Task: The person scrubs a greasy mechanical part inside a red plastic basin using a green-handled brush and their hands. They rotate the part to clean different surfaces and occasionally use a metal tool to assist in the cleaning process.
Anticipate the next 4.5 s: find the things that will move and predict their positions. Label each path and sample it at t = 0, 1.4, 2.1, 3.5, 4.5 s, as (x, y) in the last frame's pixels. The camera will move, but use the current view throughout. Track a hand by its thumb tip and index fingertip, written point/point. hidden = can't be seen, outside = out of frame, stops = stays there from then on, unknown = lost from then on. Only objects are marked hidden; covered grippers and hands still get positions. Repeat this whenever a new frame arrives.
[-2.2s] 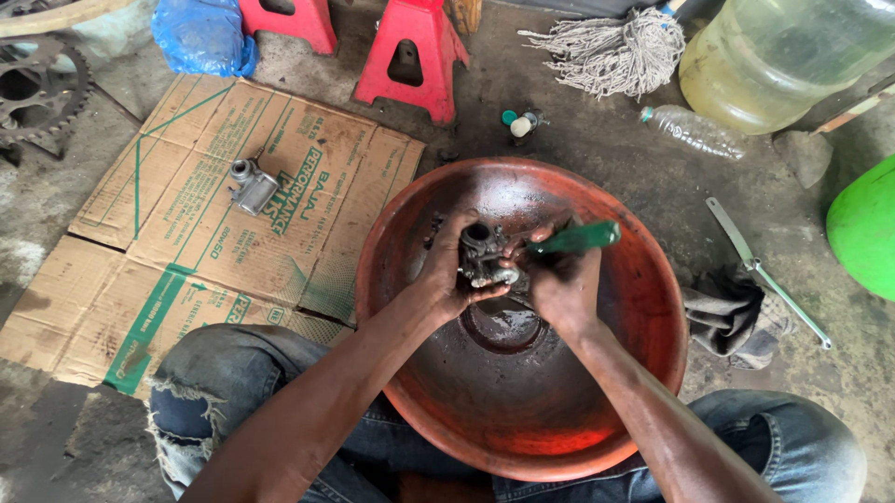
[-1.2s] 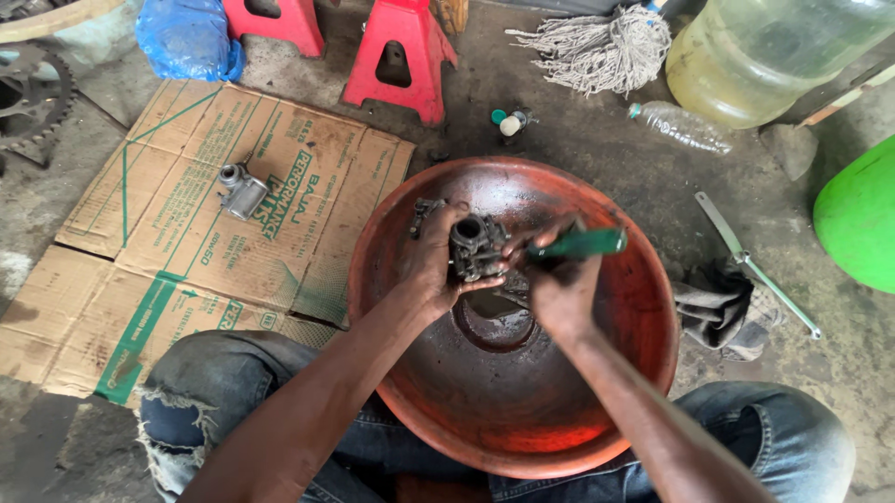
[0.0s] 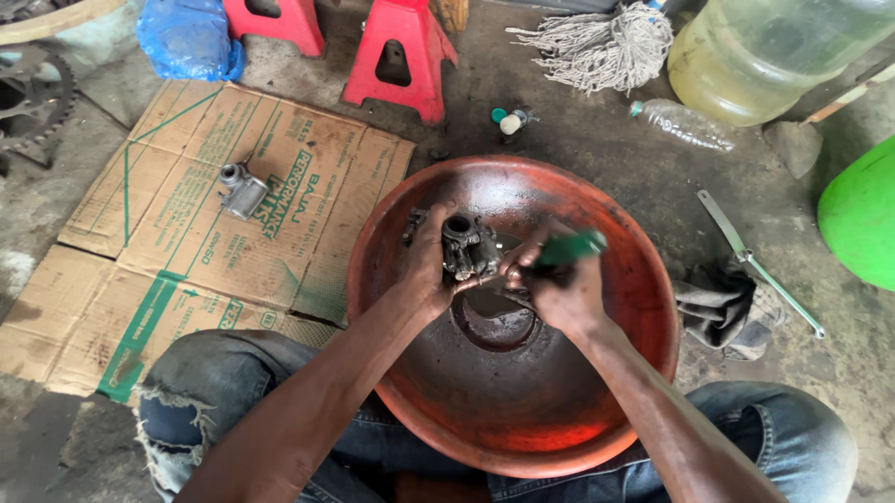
greasy metal carburetor body: (468, 247) (475, 244) (489, 257) (470, 261) (476, 261)
green-handled screwdriver: (548, 254) (565, 246) (583, 236) (523, 255) (570, 222)
left hand: (450, 207)/(473, 221) (452, 199)/(473, 216) (462, 204)/(481, 213) (481, 219)/(484, 230) (491, 219)/(481, 228)
right hand: (539, 267)/(523, 261) (531, 248)/(550, 239) (552, 244)/(573, 228) (507, 269)/(508, 251) (539, 228)/(554, 213)

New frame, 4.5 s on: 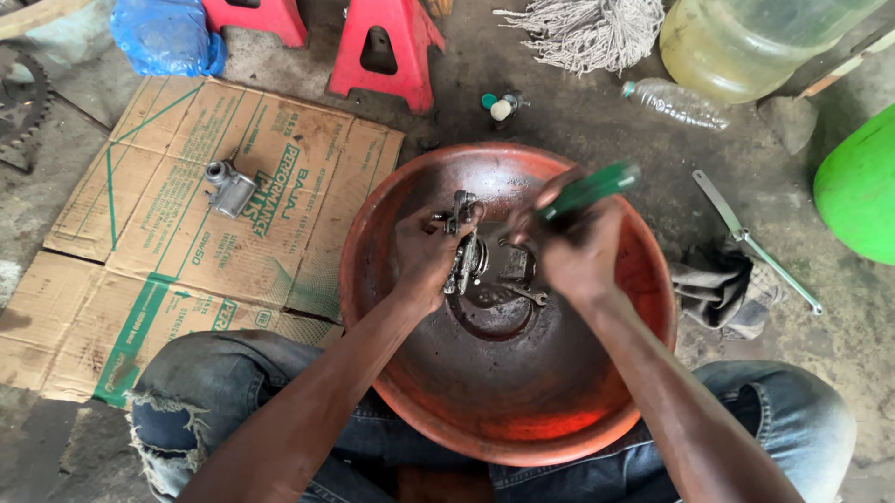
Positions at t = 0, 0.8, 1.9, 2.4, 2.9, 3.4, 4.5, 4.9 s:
green-handled screwdriver: (558, 208) (530, 227) (552, 213) (515, 253) (522, 239) (532, 232) (541, 237) (542, 244)
left hand: (479, 209)/(470, 218) (471, 207)/(466, 219) (470, 205)/(463, 219) (459, 200)/(457, 214) (462, 200)/(464, 211) (463, 208)/(465, 214) (445, 219)/(439, 210) (436, 220)/(431, 206)
right hand: (527, 215)/(542, 200) (514, 241)/(516, 218) (521, 228)/(541, 209) (498, 262)/(492, 253) (503, 262)/(504, 239) (514, 248)/(510, 233) (519, 242)/(527, 226) (517, 247)/(523, 234)

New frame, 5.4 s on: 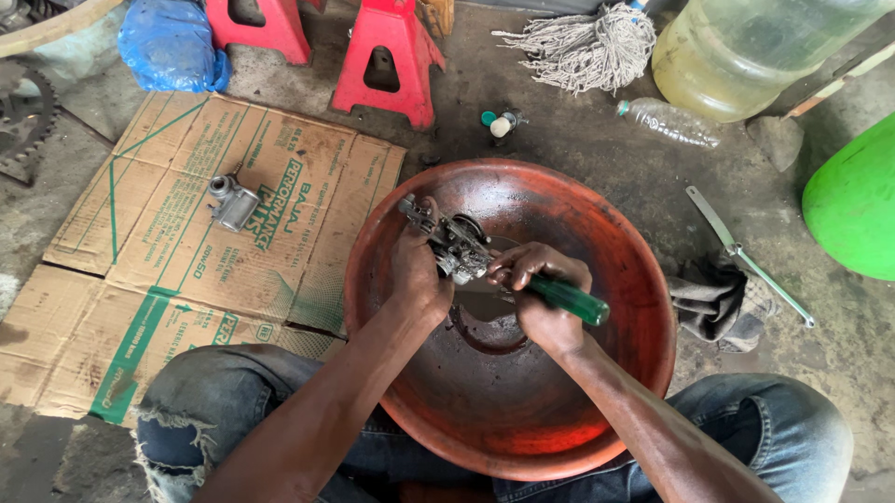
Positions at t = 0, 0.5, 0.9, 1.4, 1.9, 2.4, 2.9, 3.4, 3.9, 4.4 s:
greasy metal carburetor body: (457, 246) (458, 247) (467, 252) (462, 246) (455, 237) (463, 243) (439, 232) (443, 231) (464, 250) (467, 249)
green-handled screwdriver: (538, 285) (537, 285) (557, 253) (554, 260) (548, 268) (540, 285) (552, 257) (531, 285) (572, 260) (563, 259)
left hand: (426, 206)/(445, 214) (427, 201)/(445, 211) (444, 208)/(457, 211) (441, 208)/(450, 203) (430, 215)/(437, 193) (442, 219)/(448, 202) (411, 195)/(422, 201) (406, 185)/(418, 195) (432, 199)/(455, 213) (428, 201)/(450, 210)
right hand: (519, 274)/(516, 282) (517, 274)/(516, 284) (522, 253)/(535, 263) (530, 252)/(538, 261) (515, 272)/(530, 264) (520, 271)/(521, 285) (530, 276)/(528, 269) (521, 280)/(513, 292) (534, 249)/(546, 260) (530, 266)/(539, 260)

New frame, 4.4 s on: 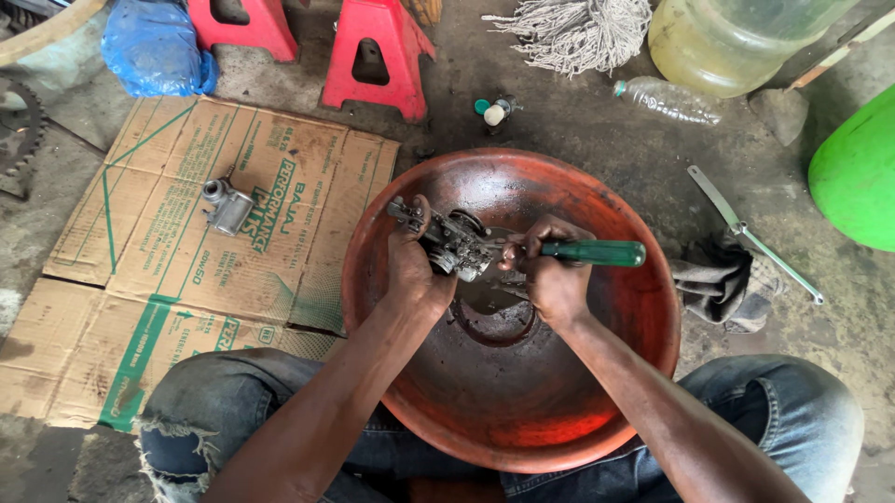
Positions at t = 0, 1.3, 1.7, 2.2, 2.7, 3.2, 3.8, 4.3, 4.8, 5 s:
greasy metal carburetor body: (459, 245) (472, 249) (466, 231) (465, 229) (457, 228) (456, 218) (471, 229) (459, 216) (443, 231) (443, 239)
green-handled screwdriver: (558, 250) (516, 296) (523, 271) (551, 237) (553, 244) (556, 242) (553, 244) (559, 251) (463, 343) (463, 343)
left hand: (417, 197)/(440, 205) (456, 219)/(456, 219) (446, 211)/(465, 214) (442, 205)/(465, 212) (441, 213)/(456, 215) (437, 205)/(443, 199) (451, 206)/(466, 210) (438, 198)/(460, 203) (409, 193)/(462, 204) (410, 199)/(463, 208)
right hand: (525, 258)/(533, 252) (516, 269)/(519, 284) (529, 232)/(520, 248) (533, 243)/(530, 235) (531, 250)/(530, 244) (530, 246)/(536, 239) (524, 243)/(529, 239) (520, 244)/(526, 242) (511, 296)/(512, 271) (504, 296)/(494, 237)

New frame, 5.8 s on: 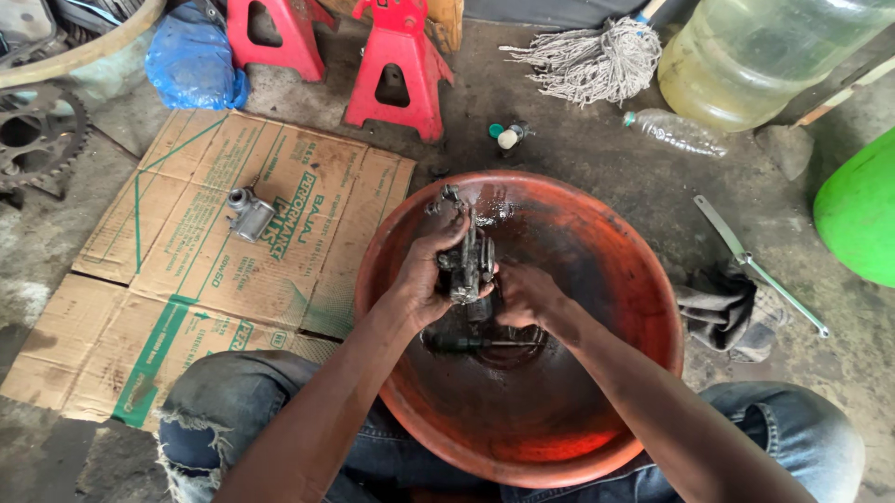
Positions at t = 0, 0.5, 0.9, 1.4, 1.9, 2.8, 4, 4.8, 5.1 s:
greasy metal carburetor body: (467, 258) (465, 266) (468, 275) (482, 274) (481, 275) (485, 269) (472, 274) (470, 288) (468, 287)
small metal carburetor float bowl: hidden (539, 274) (506, 265) (510, 258) (509, 248) (515, 248) (519, 285) (503, 268) hidden
left hand: (459, 217)/(478, 226) (468, 223)/(478, 240) (468, 234)/(477, 242) (477, 244)/(486, 241) (479, 258)/(478, 255) (483, 253)/(489, 254) (471, 234)/(488, 249) (478, 260)/(492, 264) (474, 260)/(491, 270)
right hand: (506, 318)/(487, 275) (521, 288)/(524, 274) (487, 265)/(494, 258) (503, 250)/(518, 245) (503, 236)/(513, 231) (509, 242)/(517, 237) (524, 292)/(506, 261) (512, 294)/(480, 273) (495, 305)/(476, 294)

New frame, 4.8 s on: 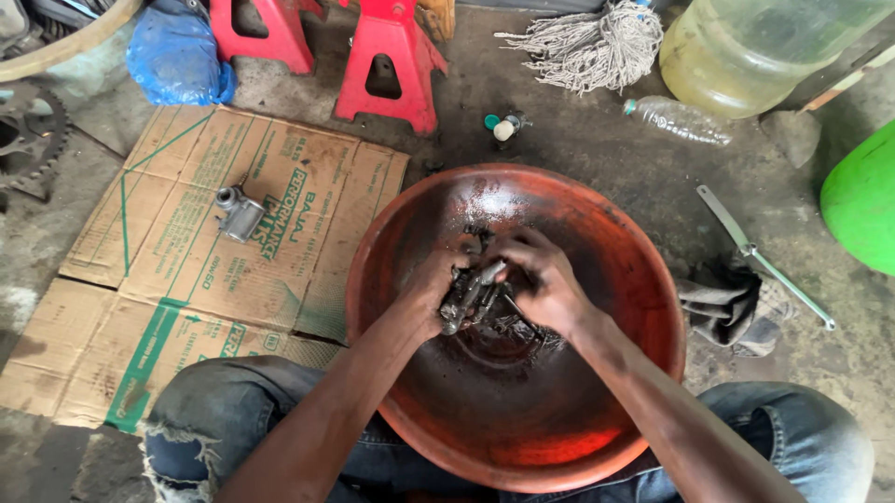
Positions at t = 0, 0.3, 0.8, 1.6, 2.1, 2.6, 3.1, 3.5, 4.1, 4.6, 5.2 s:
small metal carburetor float bowl: (498, 271) hidden hidden hidden (492, 280) (499, 270) (536, 243) (531, 256) (501, 269) (524, 255) (533, 255)
left hand: (472, 261)/(487, 264) (469, 261)/(487, 271) (474, 260)/(485, 263) (471, 262)/(486, 269) (471, 259)/(489, 269) (469, 260)/(489, 271) (472, 250)/(489, 256) (468, 242)/(475, 250) (474, 255)/(491, 260) (486, 249)/(489, 246) (469, 232)/(491, 251)
right hand: (509, 298)/(474, 277) (491, 309)/(469, 300) (508, 326)/(494, 302) (500, 327)/(488, 305) (512, 302)/(489, 287) (508, 286)/(484, 282) (547, 254)/(527, 227) (527, 271)/(526, 244) (510, 275)/(487, 265) (544, 252)/(531, 239) (539, 252)/(520, 213)

